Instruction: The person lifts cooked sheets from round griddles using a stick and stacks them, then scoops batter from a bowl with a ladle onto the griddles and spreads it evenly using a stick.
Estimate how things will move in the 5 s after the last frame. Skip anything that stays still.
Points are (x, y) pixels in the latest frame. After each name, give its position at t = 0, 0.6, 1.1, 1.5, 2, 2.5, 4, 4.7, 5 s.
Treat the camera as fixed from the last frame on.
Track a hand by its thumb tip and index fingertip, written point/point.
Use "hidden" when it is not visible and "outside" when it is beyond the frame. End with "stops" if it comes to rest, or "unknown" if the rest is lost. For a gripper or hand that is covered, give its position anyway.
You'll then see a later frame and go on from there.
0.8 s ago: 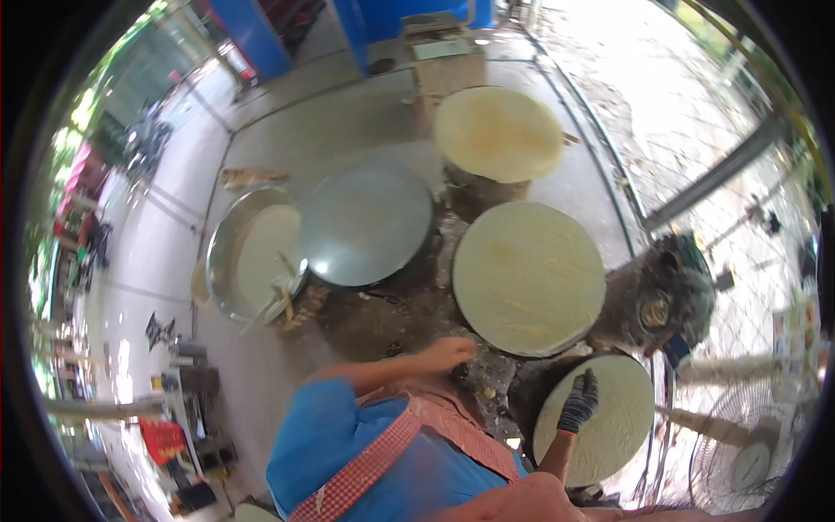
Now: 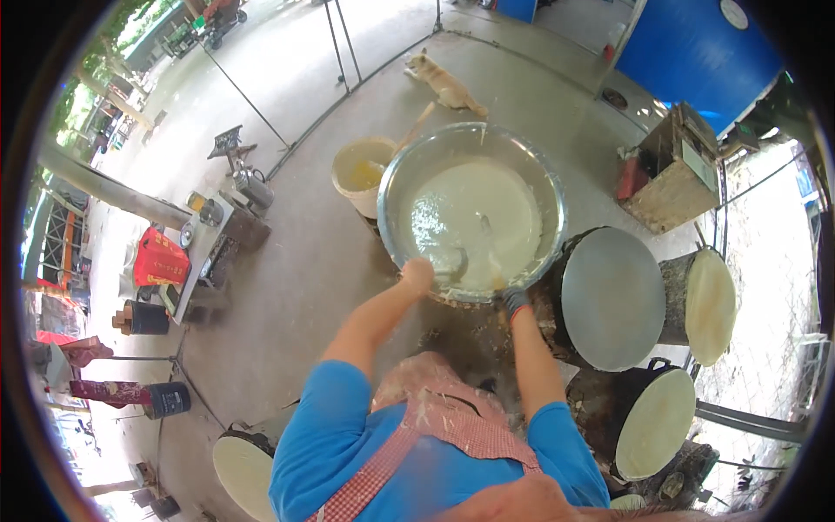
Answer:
metal ladle with pale handle: (437, 269) (423, 249) (432, 242) (418, 140) (426, 185) (536, 296) (570, 264) (577, 256) (583, 262)
flat wooden spreading stick: (494, 264) (471, 262) (460, 277) (511, 205) (496, 267) (545, 357) (642, 330) (650, 320) (631, 318)
left hand: (423, 277)/(421, 272) (424, 263)/(427, 270) (437, 263)/(431, 271) (421, 168)/(427, 167) (421, 204)/(424, 205) (510, 284)/(516, 287) (511, 281)/(525, 263) (519, 286)/(523, 268) (513, 287)/(525, 282)
right hand: (500, 290)/(509, 292) (514, 293)/(521, 295) (478, 336)/(492, 343) (539, 282)/(555, 280) (513, 317)/(516, 314) (521, 412)/(527, 408) (607, 349)/(614, 341) (618, 352)/(619, 346) (609, 353)/(609, 346)

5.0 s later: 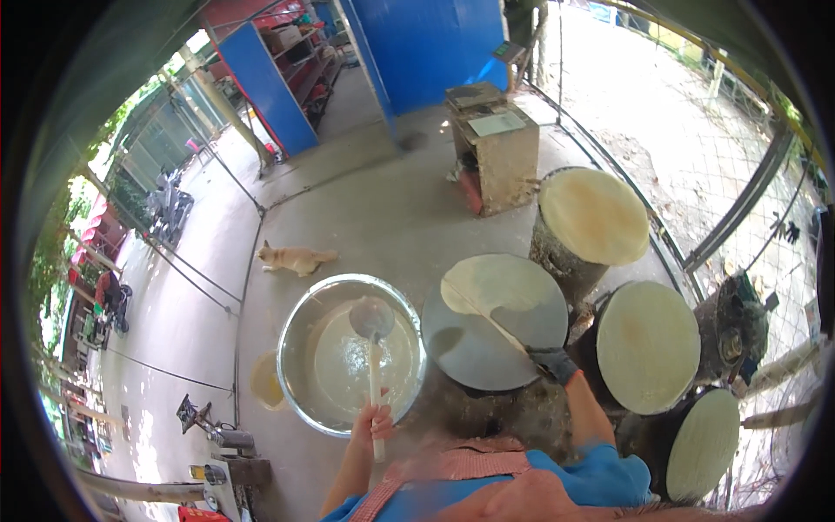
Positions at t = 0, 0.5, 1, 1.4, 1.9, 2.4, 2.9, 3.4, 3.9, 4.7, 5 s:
metal ladle with pale handle: (374, 363) (375, 414) (370, 426) (369, 440) (346, 431) (297, 429) (346, 432) (372, 427) (395, 422) (358, 421) (388, 388)
flat wooden spreading stick: (501, 330) (514, 309) (481, 297) (484, 303) (553, 379) (506, 376) (477, 375) (535, 362) (555, 296) (565, 320) (533, 348)
left hand: (374, 406)/(386, 392) (378, 440)/(384, 430) (377, 455)/(382, 443) (373, 463)/(377, 452) (348, 457)/(350, 450) (290, 469)/(306, 453) (339, 460)/(355, 449) (367, 453)/(367, 455) (390, 456)/(382, 460) (354, 447)/(362, 434) (387, 411)/(385, 412)
right hand: (536, 355)/(534, 349) (538, 326)/(536, 328) (529, 319)/(527, 316) (541, 321)/(539, 318) (552, 423)/(559, 414) (498, 430)/(501, 424) (496, 416)/(501, 407) (537, 404)/(543, 400) (567, 339)/(568, 336) (554, 375)/(560, 368) (554, 389)/(564, 388)

